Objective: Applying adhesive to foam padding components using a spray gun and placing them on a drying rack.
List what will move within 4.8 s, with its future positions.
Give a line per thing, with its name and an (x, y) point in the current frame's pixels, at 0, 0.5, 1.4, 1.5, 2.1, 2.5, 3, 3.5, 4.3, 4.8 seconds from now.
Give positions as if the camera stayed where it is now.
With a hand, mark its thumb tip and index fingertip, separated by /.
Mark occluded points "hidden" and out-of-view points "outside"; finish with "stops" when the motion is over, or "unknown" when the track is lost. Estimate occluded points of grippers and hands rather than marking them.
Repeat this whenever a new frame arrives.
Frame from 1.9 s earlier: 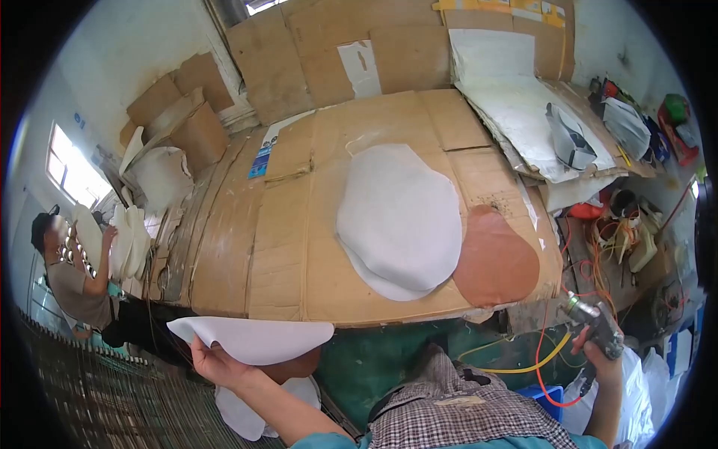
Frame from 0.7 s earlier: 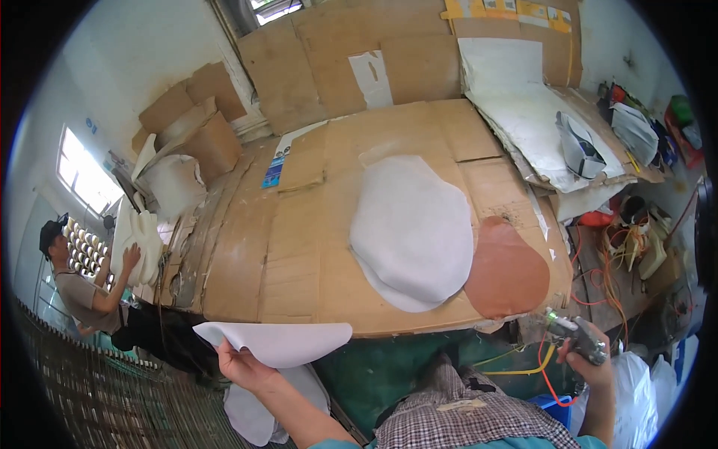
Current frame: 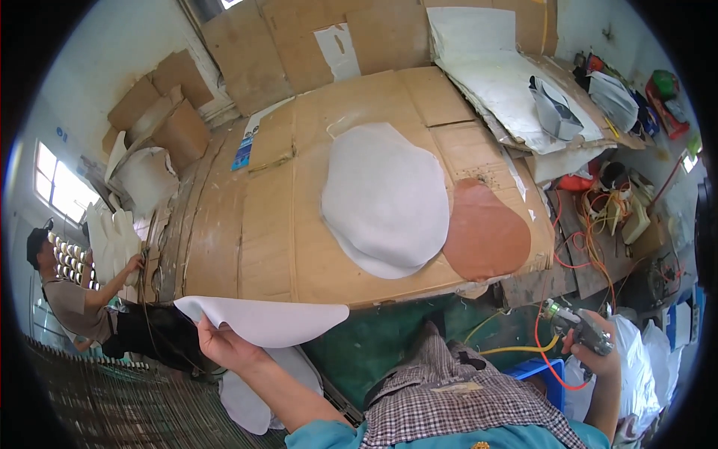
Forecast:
metal spray gun: (579, 326) (573, 315) (580, 288) (575, 279) (473, 214) stops
white foam-backed sheet: (265, 320) (262, 323) (276, 345) (277, 344) (363, 385) (363, 423) outside outside stops
white foam-backed sheet: (386, 196) (386, 196) (386, 196) (386, 196) (386, 196) (386, 196) (386, 196) (386, 196) (386, 194) (392, 273)
left hand: (202, 316)/(204, 301) (202, 326)/(203, 314) (211, 354)/(207, 341) (218, 357)/(213, 344) (317, 442)/(303, 432) outside outside outside (409, 279)/(408, 275) (397, 329)/(395, 324)
right hand: (572, 350)/(577, 312) (563, 337)/(568, 304) (566, 310)/(570, 282) (565, 301)/(567, 274) (389, 343)/(383, 352) (336, 400)/(331, 397) outside (362, 348)/(355, 344) (418, 261)/(416, 257) (407, 283)/(405, 273)

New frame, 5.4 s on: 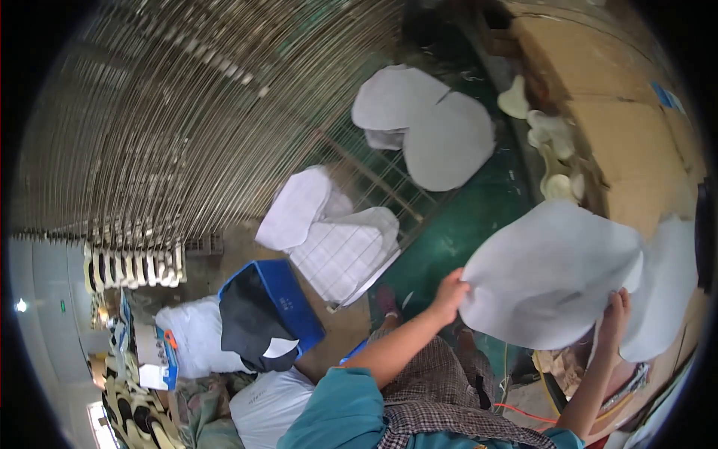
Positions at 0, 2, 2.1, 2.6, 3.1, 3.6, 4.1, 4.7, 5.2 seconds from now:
white foam-backed sheet: (550, 275) (344, 263) (356, 259) (355, 245) stops
wire rack shelf: hidden hidden hidden hidden (291, 94) (340, 89) (378, 115) (374, 126) (380, 136)
left hand: (467, 291)/(475, 274) (345, 297)/(347, 297) (358, 292)/(362, 292) (270, 157)/(269, 153) (268, 121)/(257, 117) (303, 154)/(295, 159) (349, 195)/(343, 193) (358, 203)/(349, 205) (345, 221)/(335, 217)
right hand: (609, 295)/(610, 291) (427, 334)/(429, 333) (439, 332)/(441, 331) (472, 321)/(474, 322) (557, 346)/(554, 350) (497, 201)/(495, 202) (410, 129)/(409, 122) (407, 134)/(417, 126) (404, 155)/(414, 149)

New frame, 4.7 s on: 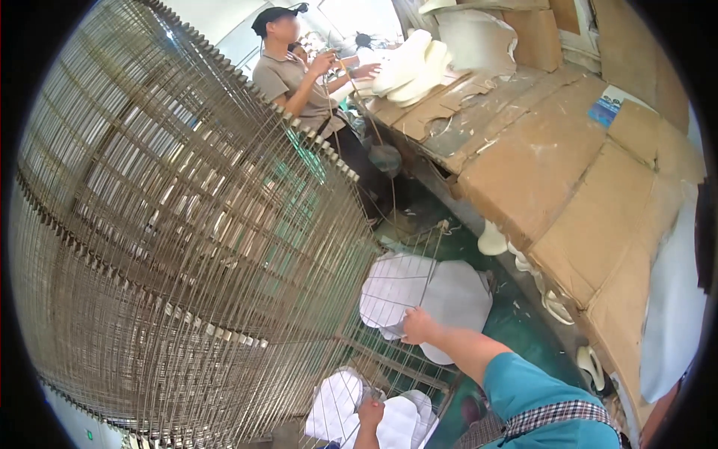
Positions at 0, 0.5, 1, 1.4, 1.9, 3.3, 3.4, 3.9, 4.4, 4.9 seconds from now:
wire rack shelf: (376, 342) (383, 348) (333, 325) (317, 332) (305, 336) (448, 407) stops
left hand: (382, 403)/(375, 405) (375, 416)/(367, 414) (305, 389)/(304, 391) (293, 363)/(283, 366) (287, 362)/(277, 362) (463, 397)/(462, 399) (504, 388)/(504, 385) (662, 361)/(670, 334) (649, 350)/(653, 329) (492, 411)/(491, 412)
right hand: (404, 343)/(411, 330) (406, 363)/(414, 353) (459, 389)/(460, 377) (432, 346)/(435, 340) (400, 335)/(400, 334) unknown

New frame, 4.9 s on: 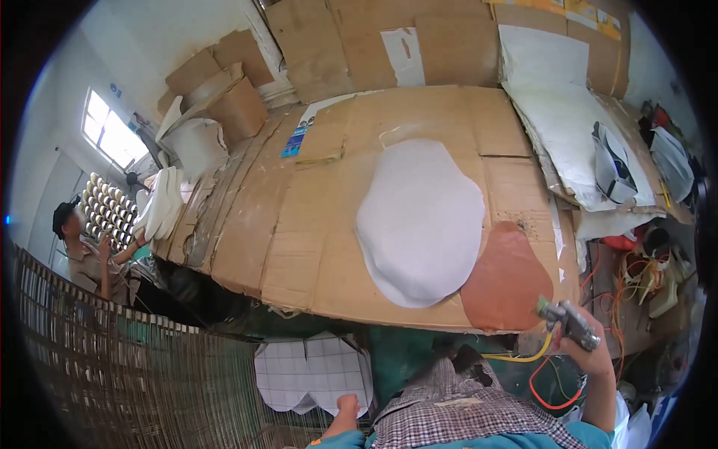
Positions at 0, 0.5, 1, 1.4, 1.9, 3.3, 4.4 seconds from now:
metal spray gun: (570, 322) (578, 369) (601, 361) (601, 363) (586, 357) (572, 298) (593, 314)
white foam-backed sheet: (421, 221) (421, 221) (421, 221) (421, 221) (421, 221) (409, 218) (293, 349)
left hand: (355, 396)/(356, 397) (362, 375)/(364, 374) (372, 378)/(373, 378) (378, 376)/(380, 375) (380, 367)/(381, 366) (390, 274)/(386, 277) (259, 315)/(253, 297)
right hand: (561, 340)/(563, 303) (573, 381)/(581, 342) (590, 379)/(602, 340) (591, 376)/(599, 337) (576, 373)/(582, 335) (568, 313)/(563, 299) (577, 333)/(583, 297)

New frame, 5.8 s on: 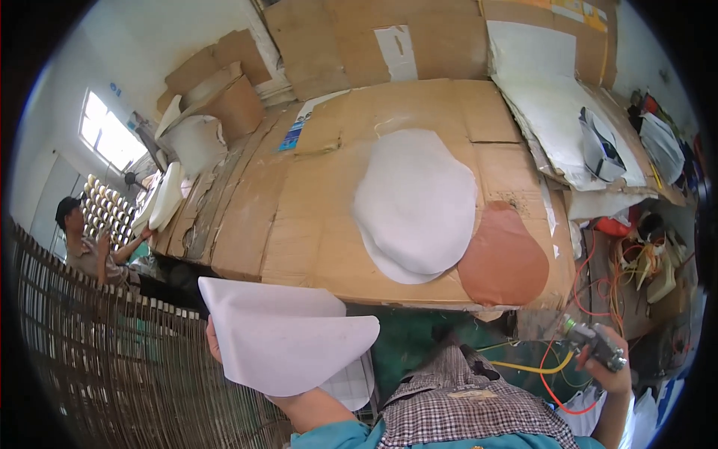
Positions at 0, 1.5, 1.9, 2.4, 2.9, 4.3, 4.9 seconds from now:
metal spray gun: (595, 341) (597, 285) (597, 292) (504, 210) (496, 227) stops
white foam-backed sheet: (287, 335) (303, 330) (298, 341) (310, 322) (335, 390) (274, 365) (274, 365)
white foam-backed sheet: (415, 203) (415, 203) (415, 203) (415, 203) (415, 203) (411, 203) (411, 255)
left hand: (222, 326)/(236, 306) (234, 300)/(243, 281) (245, 327)/(232, 310) (233, 311)/(239, 300) (280, 436)/(280, 424) (349, 343)/(346, 337) (390, 314)/(381, 305)
right hand: (588, 364)/(592, 325) (585, 308)/(589, 282) (590, 308)/(593, 274) (495, 224)/(492, 211) (354, 332)/(345, 328) (415, 264)/(415, 257) (441, 217)/(445, 203)

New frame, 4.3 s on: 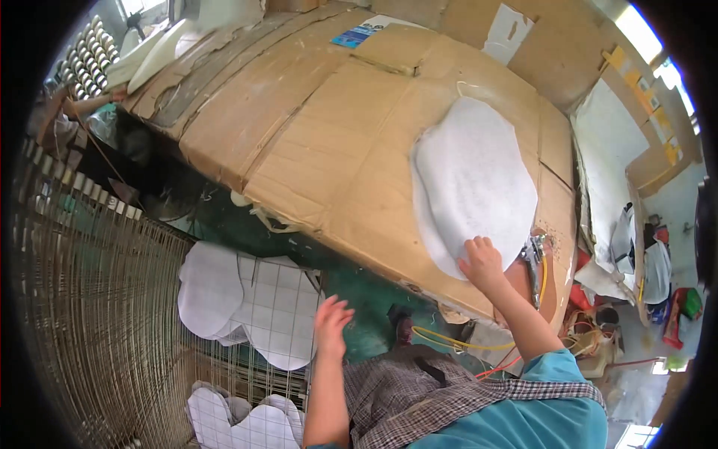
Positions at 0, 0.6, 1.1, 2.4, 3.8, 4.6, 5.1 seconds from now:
metal spray gun: (535, 260) (535, 260) (535, 260) (535, 260) (598, 336) (572, 300) (611, 328)
white foam-backed sheet: (477, 185) (446, 236) (377, 290) (278, 308) (296, 314) stops
left hand: (340, 310)/(335, 299) (414, 298)/(404, 282) (328, 380)/(311, 359) (296, 364)/(285, 359) (312, 363)/(312, 364) (349, 363)/(348, 364) (362, 326)/(362, 323)
right hand: (463, 255)/(469, 248) (496, 217)/(504, 205) (444, 271)/(444, 269) (434, 294)/(434, 290) (589, 346)/(594, 322) (569, 314)/(563, 294) (601, 343)/(608, 313)

